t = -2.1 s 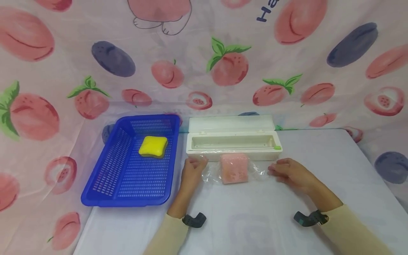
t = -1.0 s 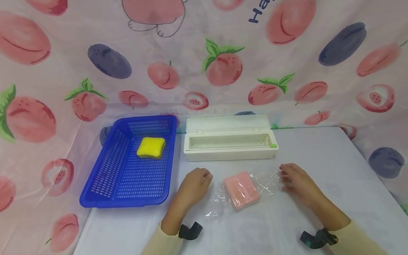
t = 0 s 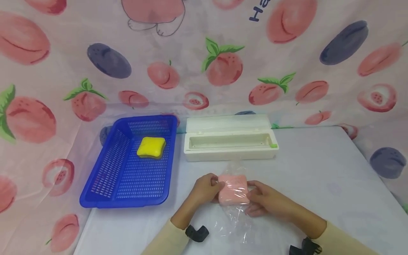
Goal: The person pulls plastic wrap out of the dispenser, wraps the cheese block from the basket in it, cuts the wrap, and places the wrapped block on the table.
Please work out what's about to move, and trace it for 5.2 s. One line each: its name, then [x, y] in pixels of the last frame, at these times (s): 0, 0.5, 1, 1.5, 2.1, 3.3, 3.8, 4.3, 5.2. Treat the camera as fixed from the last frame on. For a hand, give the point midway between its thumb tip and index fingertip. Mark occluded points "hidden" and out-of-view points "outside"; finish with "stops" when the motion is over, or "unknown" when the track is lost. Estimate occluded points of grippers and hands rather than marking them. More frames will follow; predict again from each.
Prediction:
pink cheese block in plastic wrap: [233, 190] [233, 187] [233, 187] [236, 191] [235, 190] [235, 190] [236, 190] [237, 186] [240, 182]
left hand: [223, 182] [222, 196] [231, 199] [231, 189] [238, 204] [236, 198] [235, 194] [231, 190] [239, 202]
right hand: [247, 190] [248, 202] [247, 199] [241, 188] [246, 196] [254, 194] [253, 194] [251, 192] [254, 188]

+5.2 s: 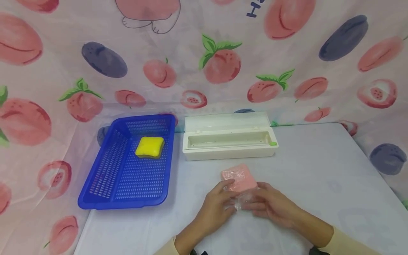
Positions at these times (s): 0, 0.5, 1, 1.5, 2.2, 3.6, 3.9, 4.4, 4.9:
pink cheese block in plastic wrap: [239, 181] [239, 188] [239, 195] [242, 196] [239, 205] [264, 185] [278, 177] [293, 165] [293, 165]
left hand: [239, 201] [236, 195] [236, 190] [235, 205] [233, 200] [253, 183] [268, 178] [285, 173] [284, 174]
right hand: [253, 186] [247, 199] [246, 201] [249, 208] [245, 203] [275, 180] [291, 171] [306, 162] [305, 163]

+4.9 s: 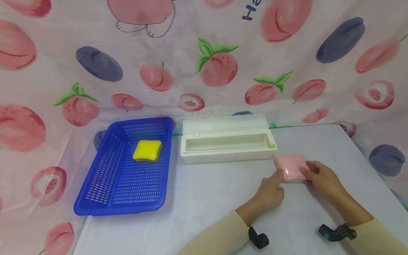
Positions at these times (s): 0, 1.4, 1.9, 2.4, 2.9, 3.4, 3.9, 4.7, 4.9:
clear plastic wrap sheet: hidden [214, 148] [215, 149] [216, 146] [216, 144] [217, 142] [217, 141] [222, 140] [224, 138]
left hand: [283, 176] [198, 145] [197, 152] [196, 148] [195, 142] [198, 142] [193, 141] [193, 134] [194, 135]
right hand: [304, 165] [232, 148] [234, 150] [235, 148] [233, 146] [234, 137] [240, 139] [250, 140] [256, 135]

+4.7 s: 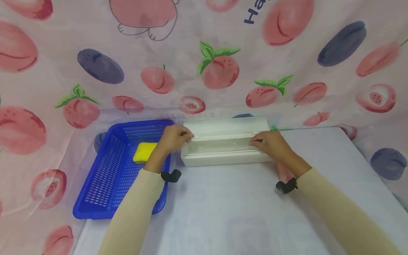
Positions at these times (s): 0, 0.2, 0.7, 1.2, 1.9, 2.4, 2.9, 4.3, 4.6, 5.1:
clear plastic wrap sheet: [222, 142] [225, 141] [228, 139] [229, 133] [229, 133] [232, 159] [235, 209] stops
left hand: [194, 137] [194, 137] [193, 136] [189, 125] [182, 125] [179, 170] [194, 249] [214, 208] [211, 212] [212, 214]
right hand: [251, 143] [257, 138] [267, 133] [272, 121] [286, 116] [304, 152] [293, 232] [258, 199] [259, 203] [260, 204]

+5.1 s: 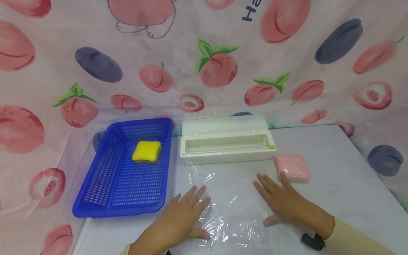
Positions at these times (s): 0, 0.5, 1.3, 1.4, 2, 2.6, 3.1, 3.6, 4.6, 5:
yellow cheese block: [147, 152] [147, 152] [147, 151] [147, 151] [144, 144] [231, 192] [235, 200] stops
clear plastic wrap sheet: [231, 205] [230, 205] [230, 205] [230, 205] [230, 205] [230, 205] [230, 205] [230, 205] [232, 191] [232, 188]
left hand: [211, 212] [147, 132] [140, 148] [139, 148] [134, 141] [219, 190] [225, 197] [216, 216] [198, 212] [198, 199]

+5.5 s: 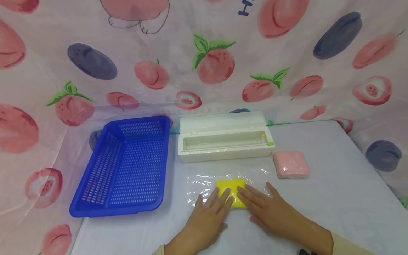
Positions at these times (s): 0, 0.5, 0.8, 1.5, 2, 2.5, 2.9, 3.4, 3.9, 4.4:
yellow cheese block: [232, 193] [233, 194] [233, 195] [231, 179] [229, 169] [229, 165] stops
clear plastic wrap sheet: [229, 183] [230, 183] [230, 182] [230, 174] [229, 167] stops
green slide cutter: [270, 143] [270, 143] [270, 143] [270, 143] [270, 143] [270, 143] [270, 143] [271, 144] [267, 143] [257, 144]
left hand: [232, 210] [229, 206] [228, 202] [227, 176] [221, 163] [222, 162] [238, 147] [268, 142] [266, 143] [257, 141]
right hand: [245, 205] [243, 205] [240, 200] [235, 178] [234, 160] [239, 158] [263, 143] stops

